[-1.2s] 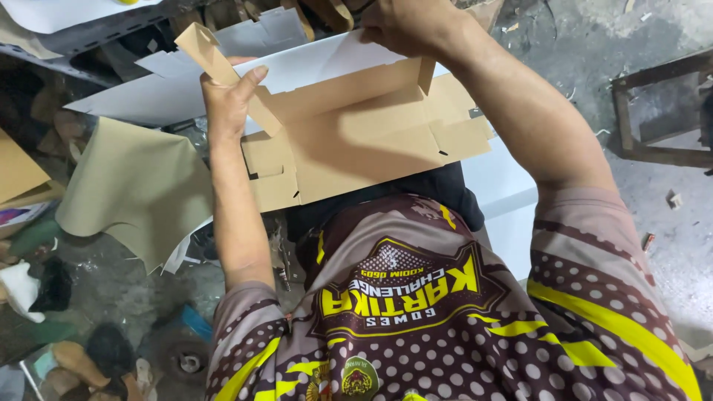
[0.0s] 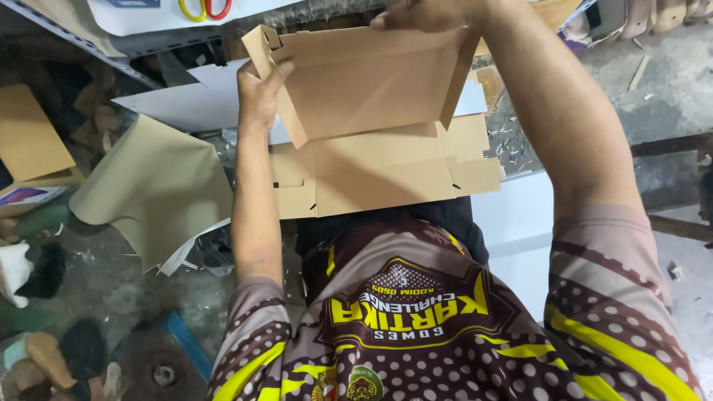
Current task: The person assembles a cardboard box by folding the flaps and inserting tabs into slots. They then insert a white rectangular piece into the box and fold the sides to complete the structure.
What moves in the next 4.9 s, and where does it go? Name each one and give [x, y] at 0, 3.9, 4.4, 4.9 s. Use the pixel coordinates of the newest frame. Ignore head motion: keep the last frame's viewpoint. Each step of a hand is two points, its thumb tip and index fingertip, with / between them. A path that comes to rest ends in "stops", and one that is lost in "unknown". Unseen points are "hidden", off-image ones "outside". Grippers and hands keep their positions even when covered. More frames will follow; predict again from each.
white and brown folding cardboard box: [371, 125] [372, 134] [374, 135] [376, 139]
right hand: [375, 25]/[381, 45] [459, 34]/[458, 46] [454, 28]/[454, 42] [450, 38]/[447, 35]

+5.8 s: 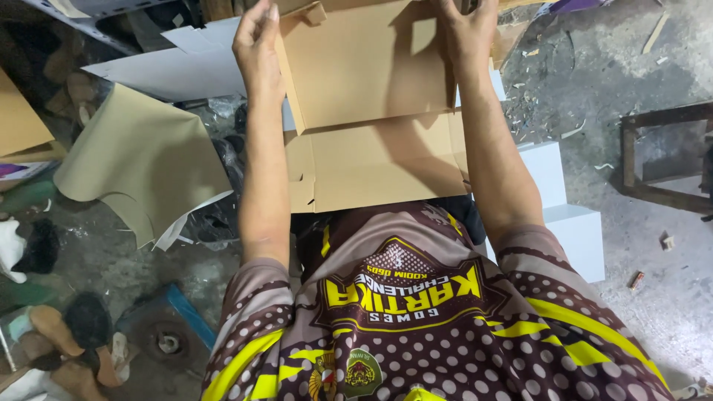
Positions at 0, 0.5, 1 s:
left hand: [273, 11]/outside [283, 9]/[280, 1] outside

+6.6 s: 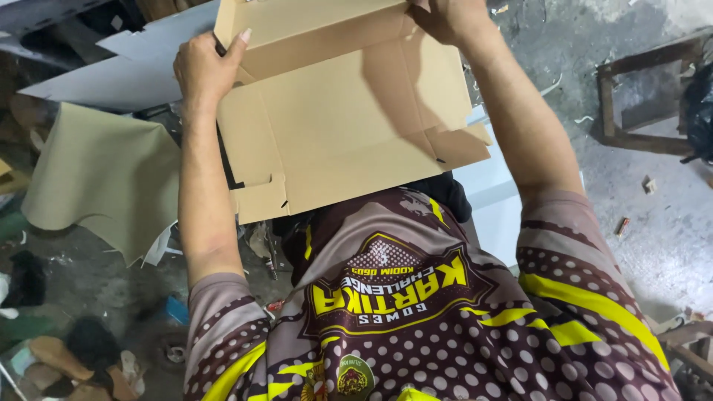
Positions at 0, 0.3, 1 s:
white and brown folding cardboard box: [345, 95] [332, 89] [331, 76]
left hand: [247, 34]/[226, 55] [231, 50]/[219, 61] [227, 59]/[227, 58]

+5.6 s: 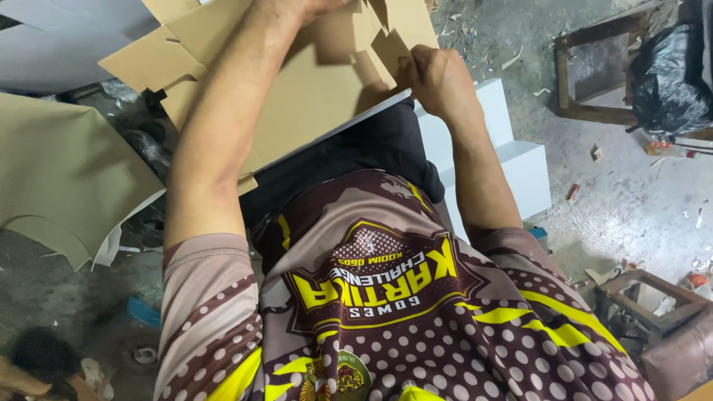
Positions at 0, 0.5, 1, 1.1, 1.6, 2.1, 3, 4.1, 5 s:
white and brown folding cardboard box: [306, 72] [291, 60] [283, 46] [281, 44] [285, 40] [278, 46] [260, 68] [286, 48] [289, 50]
right hand: [410, 60]/[428, 80] [411, 57]/[421, 80] [400, 42]/[415, 70] [397, 37]/[412, 68] [400, 28]/[416, 51] [399, 32]/[412, 47] [259, 131]/[279, 124] [241, 141]/[211, 110] [245, 141]/[213, 110]

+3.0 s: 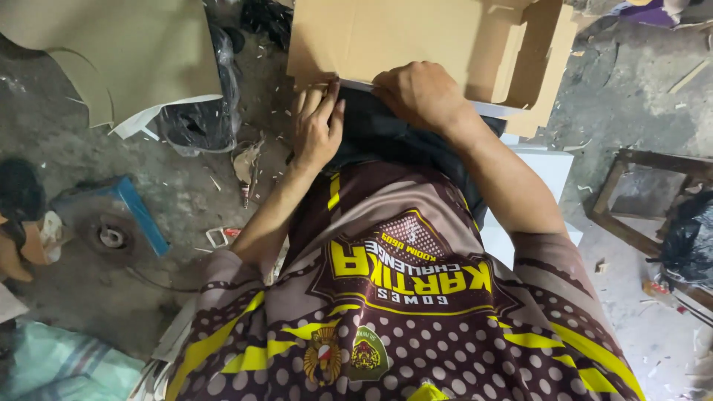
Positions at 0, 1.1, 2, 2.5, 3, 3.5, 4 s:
white and brown folding cardboard box: [412, 33] [446, 28] [447, 32] [449, 30] [452, 35] stops
left hand: [342, 101]/[340, 82] outside outside outside unknown
right hand: [374, 90]/[393, 93] [353, 89]/[347, 47] [357, 92]/[349, 48] [351, 92]/[352, 48] [353, 41]/[369, 65] [349, 37]/[365, 65] [344, 39]/[367, 65]

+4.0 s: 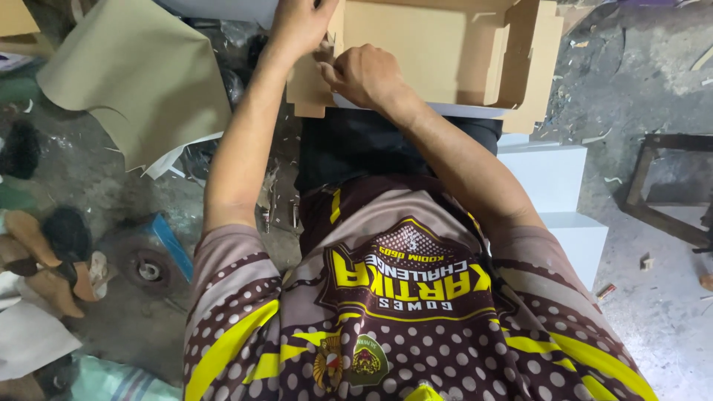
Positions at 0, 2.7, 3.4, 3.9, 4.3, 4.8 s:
white and brown folding cardboard box: [423, 47] [456, 75] [471, 52] [442, 46] [433, 42] [447, 53]
left hand: outside/[333, 4] [458, 34]/[466, 20] [438, 67]/[442, 67] [359, 10]/[354, 33] [356, 102]/[338, 80] [366, 122]/[356, 106]
right hand: [323, 65]/[350, 85] [467, 203]/[455, 186] [484, 103]/[509, 81] [494, 92]/[506, 68] [491, 92]/[502, 66] [509, 121]/[518, 96]

